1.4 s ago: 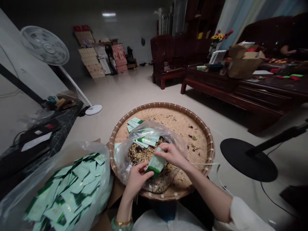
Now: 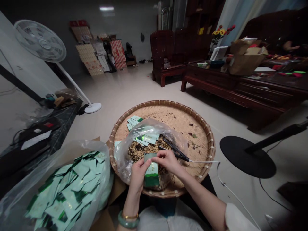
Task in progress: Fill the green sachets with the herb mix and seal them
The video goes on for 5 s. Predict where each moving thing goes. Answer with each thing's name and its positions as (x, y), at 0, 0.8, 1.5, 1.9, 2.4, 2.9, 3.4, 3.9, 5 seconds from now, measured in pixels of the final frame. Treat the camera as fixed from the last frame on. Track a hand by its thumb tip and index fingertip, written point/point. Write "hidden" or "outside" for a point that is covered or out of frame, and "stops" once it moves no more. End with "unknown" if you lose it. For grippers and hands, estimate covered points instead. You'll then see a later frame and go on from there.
green sachet: (151, 171) (150, 167) (156, 173) (157, 174) (156, 174) (157, 174) (154, 170) (159, 173) (156, 177)
black corded heat sealer: (175, 153) (169, 146) (165, 156) (167, 157) (165, 156) (165, 157) (170, 149) (176, 150) (176, 150)
left hand: (152, 160)/(153, 159) (155, 165)/(154, 160) (161, 166)/(160, 164) (154, 160)/(159, 166) (154, 160)/(158, 166) (155, 161)/(157, 168) (153, 159)/(157, 163) (157, 163)/(158, 170) (156, 170)/(156, 176)
right hand: (151, 159)/(158, 163) (173, 152)/(169, 143) (166, 160)/(159, 155) (168, 162)/(163, 158) (168, 162)/(162, 157) (168, 162)/(163, 157) (172, 155)/(168, 151) (157, 156)/(156, 152) (155, 155)/(156, 158)

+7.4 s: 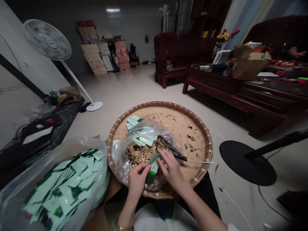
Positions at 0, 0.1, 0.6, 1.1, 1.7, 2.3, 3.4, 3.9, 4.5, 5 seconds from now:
green sachet: (153, 168) (152, 169) (152, 171) (151, 172) (152, 172) (154, 164) (150, 168) (127, 167) (128, 165) (130, 165)
left hand: (151, 166)/(151, 165) (151, 166)/(151, 165) (151, 167)/(151, 167) (152, 167)/(153, 169) (152, 167)/(153, 169) (148, 166)/(148, 166) (147, 173)/(150, 161) (130, 168)/(126, 161) (132, 167)/(129, 162) (134, 168)/(129, 160)
right hand: (160, 159)/(156, 149) (159, 160)/(156, 149) (158, 160)/(154, 153) (158, 162)/(153, 157) (160, 161)/(156, 159) (157, 165)/(156, 163) (155, 164)/(154, 173) (140, 154)/(131, 152) (140, 161)/(134, 153) (150, 166)/(145, 152)

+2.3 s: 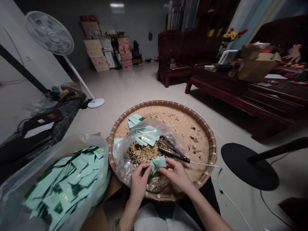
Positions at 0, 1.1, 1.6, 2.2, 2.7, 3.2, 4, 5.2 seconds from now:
green sachet: (157, 165) (152, 169) (128, 166) (130, 165) (132, 165) (131, 164) (139, 162) (146, 162)
left hand: (150, 167)/(151, 166) (149, 174)/(152, 162) (132, 167)/(127, 160) (134, 167)/(131, 161) (136, 167)/(131, 159) (135, 168)/(130, 159) (142, 166)/(138, 155) (147, 164)/(145, 152)
right hand: (160, 167)/(159, 164) (158, 166)/(157, 174) (142, 154)/(133, 151) (141, 161)/(135, 152) (151, 166)/(147, 151) (143, 174)/(136, 157) (155, 158)/(152, 154) (153, 157)/(146, 157)

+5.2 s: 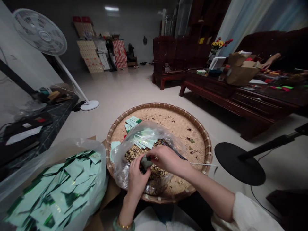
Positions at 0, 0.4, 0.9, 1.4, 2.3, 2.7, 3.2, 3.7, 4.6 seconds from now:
green sachet: (145, 164) (145, 163) (144, 164) (144, 164) (143, 169) (136, 171) (137, 167) (142, 163) (149, 164)
left hand: (146, 167)/(145, 155) (146, 166)/(144, 155) (146, 166)/(143, 155) (146, 166)/(143, 154) (145, 169)/(142, 156) (140, 169)/(135, 157) (139, 167)/(136, 154) (142, 165)/(139, 151) (150, 172)/(144, 155)
right hand: (154, 159)/(146, 160) (152, 157)/(143, 156) (150, 159)/(142, 153) (148, 157)/(145, 157) (150, 158)/(147, 159) (153, 157)/(148, 157) (146, 159)/(143, 158) (150, 154)/(146, 153) (154, 159)/(155, 162)

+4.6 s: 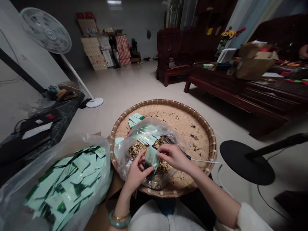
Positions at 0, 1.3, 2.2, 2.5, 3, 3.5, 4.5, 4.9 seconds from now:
black corded heat sealer: (183, 153) (183, 153) (182, 150) (178, 149) (175, 154) (174, 155) (174, 154) (173, 156)
green sachet: (152, 160) (156, 168) (157, 168) (157, 166) (155, 167) (158, 166) (158, 167) (157, 169)
left hand: (152, 167)/(147, 151) (157, 159)/(156, 160) (159, 160)/(157, 158) (158, 159)/(156, 157) (157, 158)/(157, 157) (156, 158)/(157, 159) stops
right hand: (156, 155)/(157, 158) (159, 158)/(163, 161) (167, 152)/(166, 147) (172, 152)/(169, 140) (173, 161)/(168, 148) (172, 159)/(166, 153) (169, 161)/(166, 151) (169, 162)/(165, 154)

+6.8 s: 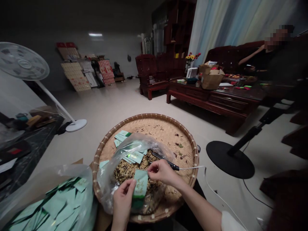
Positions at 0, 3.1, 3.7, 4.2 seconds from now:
green sachet: hidden (138, 182) (145, 185) (144, 185)
left hand: (136, 181)/(136, 182) (134, 183)/(132, 181) (136, 184)/(135, 177) (141, 190)/(144, 174)
right hand: (149, 174)/(147, 176) (148, 179)/(149, 184) (148, 180)/(146, 191) (147, 181)/(147, 189)

